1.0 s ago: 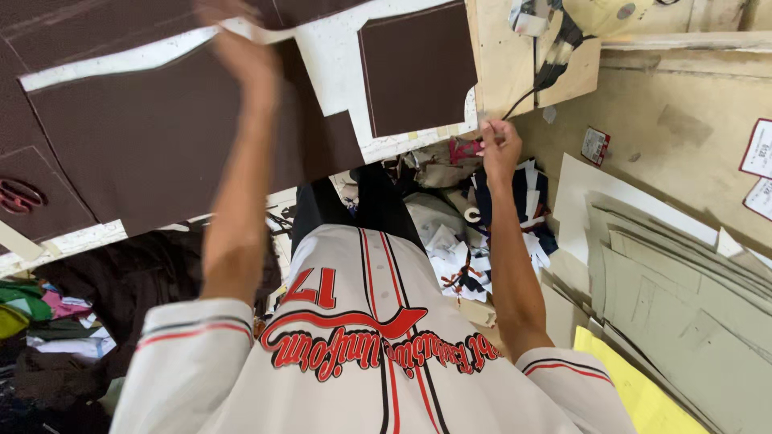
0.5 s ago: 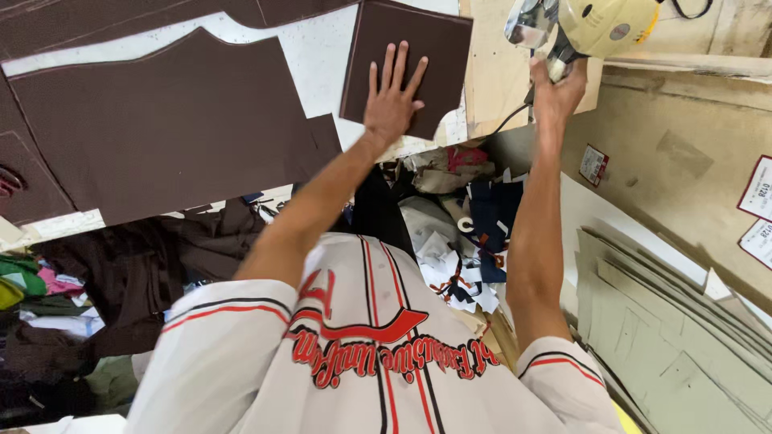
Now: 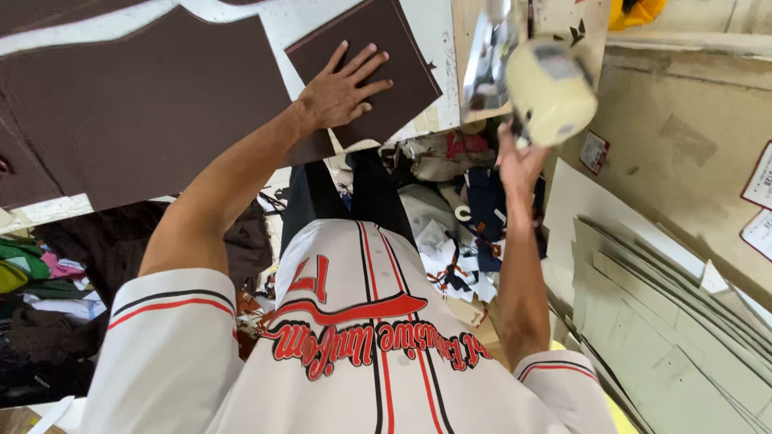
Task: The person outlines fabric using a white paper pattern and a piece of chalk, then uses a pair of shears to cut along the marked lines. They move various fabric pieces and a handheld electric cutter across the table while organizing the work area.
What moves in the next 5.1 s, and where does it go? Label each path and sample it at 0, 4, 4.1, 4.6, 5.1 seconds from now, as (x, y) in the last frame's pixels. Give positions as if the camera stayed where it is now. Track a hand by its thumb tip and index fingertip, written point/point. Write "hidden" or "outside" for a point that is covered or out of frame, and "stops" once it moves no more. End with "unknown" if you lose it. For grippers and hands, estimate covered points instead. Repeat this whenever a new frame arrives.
cream electric fabric cutter: (538, 84) (491, 81) (491, 76) (496, 45) (549, 25)
small brown fabric stack: (364, 72) (396, 93) (396, 93) (396, 93) (399, 87)
left hand: (375, 108)/(392, 82) (421, 65)/(413, 50) (422, 65)/(413, 49) (424, 64)/(414, 37) (428, 77)/(426, 44)
right hand: (503, 131)/(535, 111) (473, 116)/(487, 101) (472, 109)/(486, 95) (474, 75)/(476, 68) (545, 52)/(541, 34)

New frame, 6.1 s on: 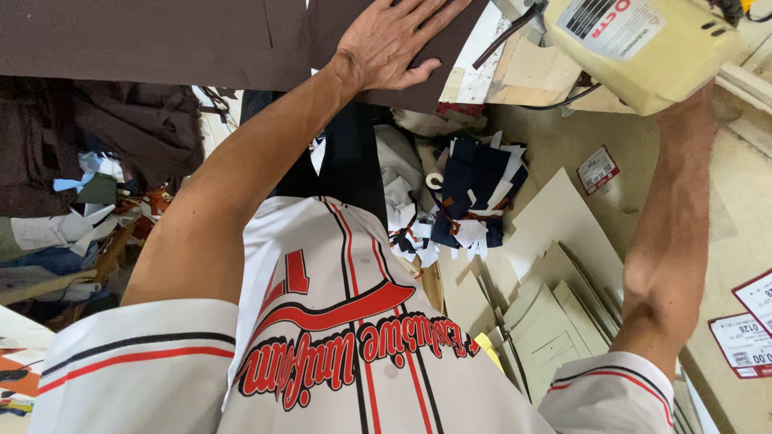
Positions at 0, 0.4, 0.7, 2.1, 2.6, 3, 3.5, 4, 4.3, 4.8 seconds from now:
cream electric fabric cutter: (633, 46) (636, 49) (624, 58) (638, 16) outside outside outside outside outside (610, 65)
small brown fabric stack: (393, 48) (393, 48) (393, 48) (393, 48) (393, 48) (393, 48) (393, 48) (393, 48) outside outside
left hand: (434, 60)/outside (442, 63)/(468, 6) (446, 65)/(468, 7) (468, 49)/outside (505, 55)/outside (505, 54)/outside (505, 53)/outside (493, 53)/outside (484, 30)/outside (479, 9)/outside
right hand: (608, 54)/(619, 26) (615, 59)/(628, 30) (603, 61)/(614, 32) (586, 32)/outside (608, 16)/outside outside outside outside outside (571, 111)/(594, 91)

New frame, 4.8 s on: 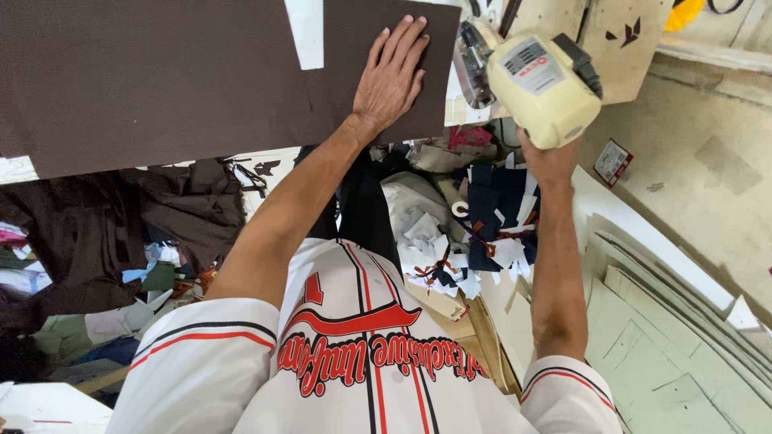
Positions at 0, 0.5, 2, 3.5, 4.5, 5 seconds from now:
cream electric fabric cutter: (536, 84) (526, 82) (658, 60) (623, 74) outside (646, 2)
small brown fabric stack: (391, 70) (387, 75) (426, 57) (413, 55) (428, 7) (428, 7)
left hand: (422, 70)/(424, 36) (431, 67)/(440, 33) (418, 58)/(384, 14) (373, 116)/(401, 78) (366, 110)/(371, 73) outside
right hand: (519, 126)/(530, 106) (509, 128)/(516, 110) (597, 98)/(614, 94) (567, 111)/(585, 109) (603, 9)/outside (487, 139)/(495, 142)

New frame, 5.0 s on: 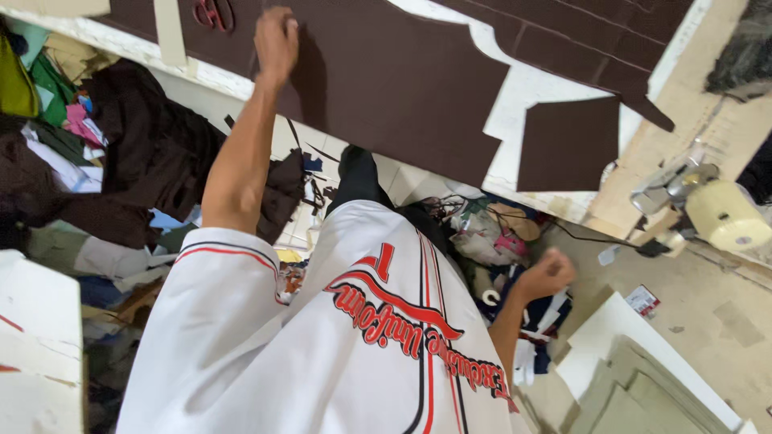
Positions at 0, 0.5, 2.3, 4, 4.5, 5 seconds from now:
red tailor's chalk: hidden outside (443, 119) (557, 167) (554, 167) (544, 178)
left hand: (294, 13)/(293, 10) outside unknown
right hand: (555, 248)/(558, 253) (430, 220)/(436, 219) (442, 120)/(447, 114) (558, 162)/(562, 162) (556, 167)/(564, 162) (545, 177)/(550, 175)

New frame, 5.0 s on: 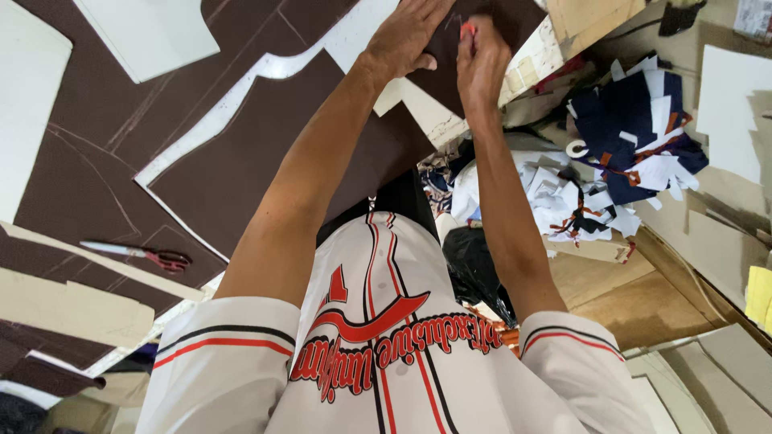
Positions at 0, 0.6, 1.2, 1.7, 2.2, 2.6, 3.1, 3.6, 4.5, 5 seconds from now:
small brown fabric piece marked M: hidden (458, 20) (458, 20) (459, 13) (460, 13) (460, 11) (294, 12) (265, 89) (296, 132) (296, 132)
red tailor's chalk: (467, 29) (501, 77) (507, 72) (501, 71) (499, 73) (505, 73) outside outside stops
right hand: (467, 27)/(468, 21) (506, 61)/(504, 59) (506, 52)/(501, 57) (499, 54)/(495, 57) (495, 58)/(493, 60) (503, 53)/(500, 56) outside (319, 103)/(311, 111) (403, 204)/(393, 183) (325, 203)/(328, 190)

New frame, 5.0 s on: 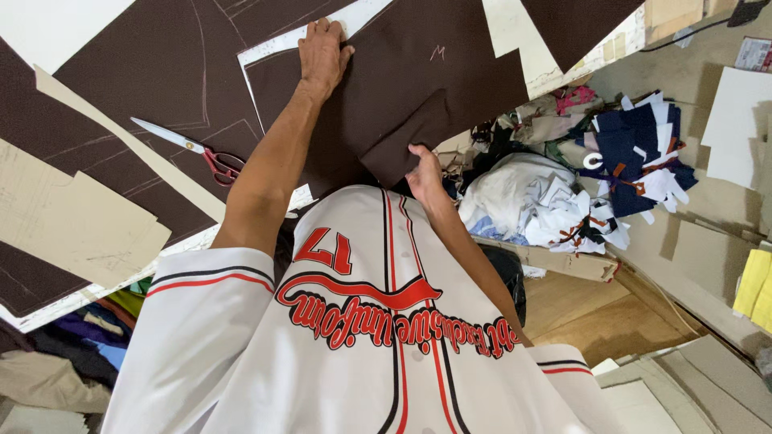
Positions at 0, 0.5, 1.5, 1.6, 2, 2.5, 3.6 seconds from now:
small brown fabric piece marked M: (432, 51) (426, 46) (379, 51) (361, 69) (348, 85) (319, 78) (217, 130)
large brown fabric shirt panel: (392, 96) (389, 97) (405, 122) (411, 125) (405, 117) (386, 114) (355, 118)
left hand: (357, 43)/(346, 27) (362, 30)/(353, 31) (313, 99)/(305, 91) (317, 123)/(309, 122) (314, 129)/(299, 132) (322, 128)/(322, 132) (210, 129)/(206, 126)
right hand: (410, 141)/(407, 134) (398, 110)/(406, 122) (434, 130)/(434, 119) (417, 141)/(415, 136) (406, 128)/(426, 124) (346, 89)/(344, 58) (384, 82)/(387, 88)

